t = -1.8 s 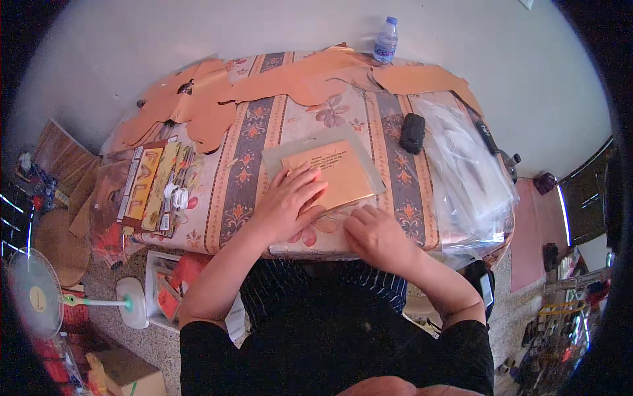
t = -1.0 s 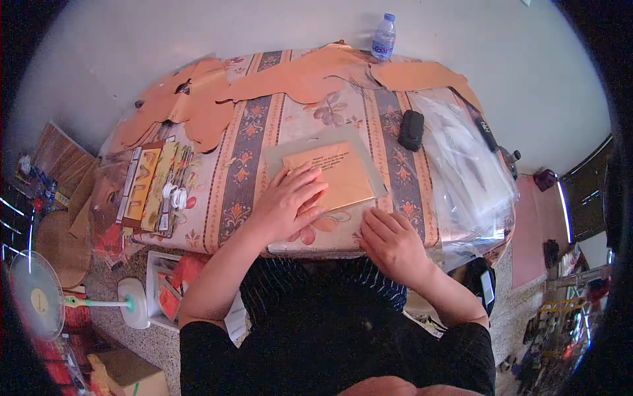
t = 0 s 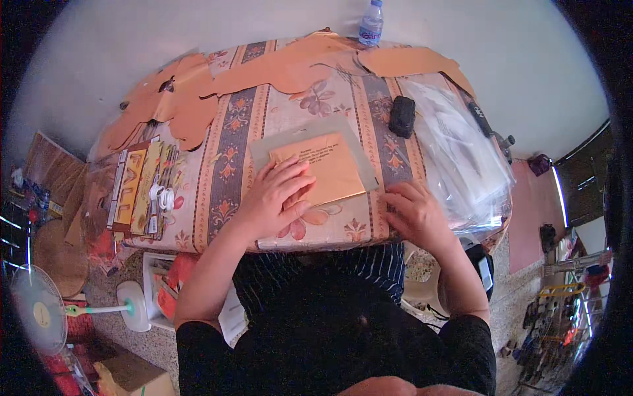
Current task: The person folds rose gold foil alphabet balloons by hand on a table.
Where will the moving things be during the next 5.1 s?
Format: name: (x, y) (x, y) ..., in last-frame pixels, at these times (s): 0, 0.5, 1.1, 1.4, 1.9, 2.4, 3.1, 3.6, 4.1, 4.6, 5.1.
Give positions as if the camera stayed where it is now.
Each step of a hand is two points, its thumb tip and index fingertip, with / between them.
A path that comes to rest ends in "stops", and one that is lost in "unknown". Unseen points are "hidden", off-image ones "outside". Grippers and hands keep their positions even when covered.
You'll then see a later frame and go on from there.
clear packet of folded foil balloons: (315, 166) (315, 184) (311, 188) (308, 186) (302, 182) (300, 183) (295, 156) (287, 121) (282, 130) (280, 139) (273, 154)
left hand: (303, 204)/(311, 178) (300, 255)/(303, 232) (286, 235)/(286, 227) (284, 224)/(282, 219) (283, 216)/(277, 212) (266, 225)/(258, 213) (249, 202)/(236, 179) (242, 154)/(228, 127) (241, 151)/(236, 132) (234, 152)/(232, 135) (239, 204)/(237, 189)
right hand: (389, 214)/(387, 199) (381, 243)/(376, 214) (375, 223)/(375, 213) (369, 196)/(373, 195) (358, 188)/(368, 187) (365, 179)/(368, 174) (354, 164)/(350, 138) (345, 135)/(344, 130) (342, 142)/(338, 136) (331, 156)/(325, 153) (334, 158)/(327, 158)

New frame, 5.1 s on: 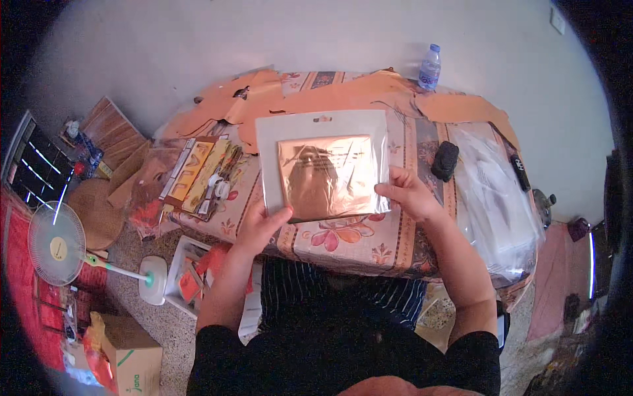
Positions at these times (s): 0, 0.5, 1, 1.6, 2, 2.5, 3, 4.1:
clear packet of folded foil balloons: (324, 170) (305, 180) (226, 190) (204, 288) (237, 298) (188, 290) (186, 273) (186, 273)
left hand: (286, 209)/(288, 196) (279, 218)/(278, 213) (219, 234)/(219, 224) (202, 311)/(207, 312) (232, 317)/(233, 317) (186, 307)/(190, 306) (231, 278)/(235, 279) (261, 140)/(258, 140)
right hand: (376, 187)/(371, 185) (375, 191)/(371, 189) (377, 194)/(371, 192) (381, 196)/(375, 196) (382, 194)/(376, 194) (386, 195)/(380, 195) (390, 187)/(384, 188) (374, 190)/(373, 190)

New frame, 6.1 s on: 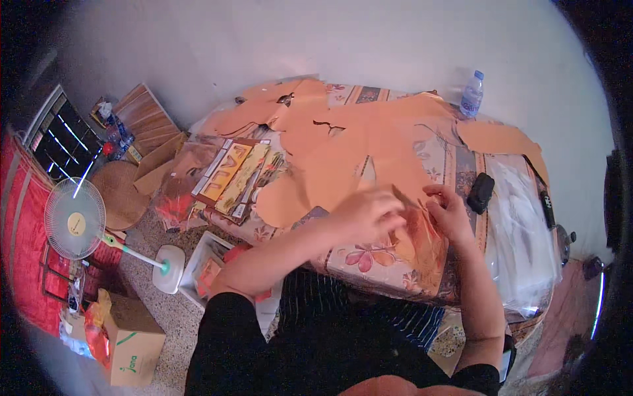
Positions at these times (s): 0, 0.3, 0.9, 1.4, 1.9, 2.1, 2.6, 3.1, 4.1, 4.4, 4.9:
rose gold foil letter A balloon: (361, 168) (368, 178) (369, 178) (366, 192) (366, 192) (366, 192) (366, 192) (366, 192) (366, 192) (366, 192) (372, 202)
white ribbon coils: (261, 196) (261, 196) (261, 196) (261, 196) (261, 196) (261, 196) (266, 193) (270, 189) (278, 180) stops
left hand: (398, 226)/(398, 217) (308, 195)/(306, 182) (288, 175)/(286, 168) (301, 149)/(295, 150) (302, 144)/(297, 141) (298, 147)/(294, 143) (271, 215)/(274, 202) (293, 184)/(296, 178) outside (411, 328)/(442, 314) (360, 193)/(365, 175)
right hand: (425, 201)/(423, 189) (435, 211)/(434, 200) (399, 234)/(399, 204) (400, 238)/(399, 208) (399, 238)/(398, 207) (398, 239)/(401, 206) (413, 261)/(415, 225) (414, 262)/(416, 227) unknown

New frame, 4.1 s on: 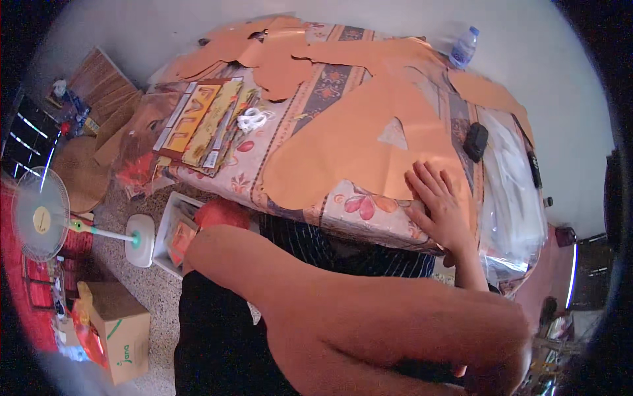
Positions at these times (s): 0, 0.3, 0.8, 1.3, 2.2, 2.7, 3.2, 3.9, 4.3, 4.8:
rose gold foil letter A balloon: (374, 141) (374, 141) (366, 144) stops
rose gold foil letter L balloon: (386, 55) (386, 55) (386, 55) (386, 55) (380, 51) (373, 50) (379, 51) (377, 49) (386, 0) (411, 11)
left hand: outside/(525, 383) (472, 296)/(486, 274) (343, 134)/(346, 114) stops

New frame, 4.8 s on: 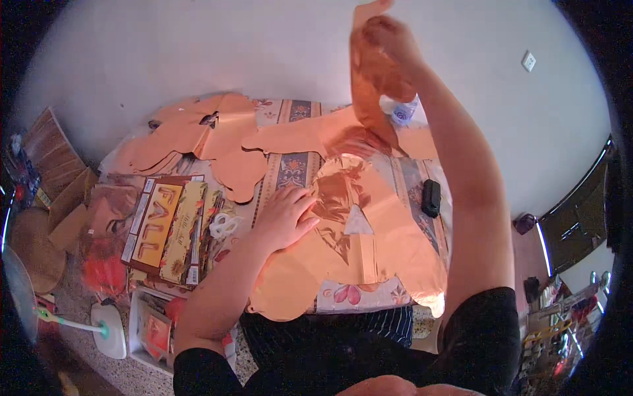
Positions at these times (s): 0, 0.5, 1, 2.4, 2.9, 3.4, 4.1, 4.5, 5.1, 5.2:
rose gold foil letter L balloon: (373, 84) (384, 158) (364, 219) hidden (365, 223) stops
rose gold foil letter L balloon: (420, 142) (420, 142) (420, 142) (420, 142) (420, 142) (420, 142) (451, 139) stops
left hand: (320, 221)/(318, 198) (315, 220)/(312, 198) (315, 218)/(312, 194) (334, 204)/(329, 185) (333, 211)/(328, 188) stops
right hand: (381, 20)/(375, 21) (388, 174)/(381, 167) (381, 291)/(366, 272) unknown

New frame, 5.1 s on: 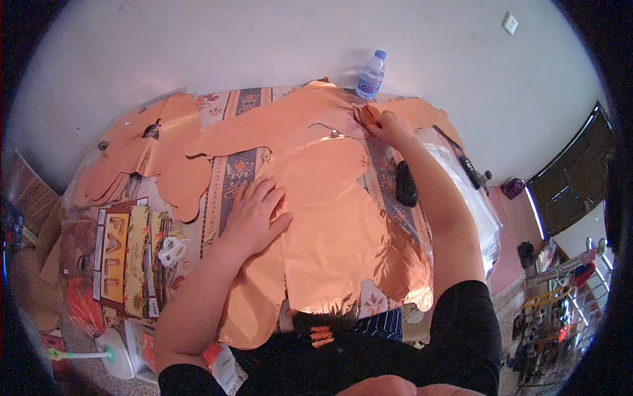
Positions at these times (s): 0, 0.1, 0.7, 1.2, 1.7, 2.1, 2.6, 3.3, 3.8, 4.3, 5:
rose gold foil letter L balloon: (421, 113) (424, 113) (429, 114) (430, 115) (441, 118) (421, 109) (420, 119) (413, 139) (415, 136) (403, 132) (450, 118)
right hand: (379, 126)/(383, 125) (376, 127)/(381, 127) (375, 119)/(383, 122) (383, 114)/(388, 117) (406, 100)/(406, 98) (420, 94)/(420, 92) (410, 104)/(416, 105) (350, 135)/(355, 135) (345, 139)/(355, 139) (351, 141)/(352, 138) (430, 67)/(431, 68)

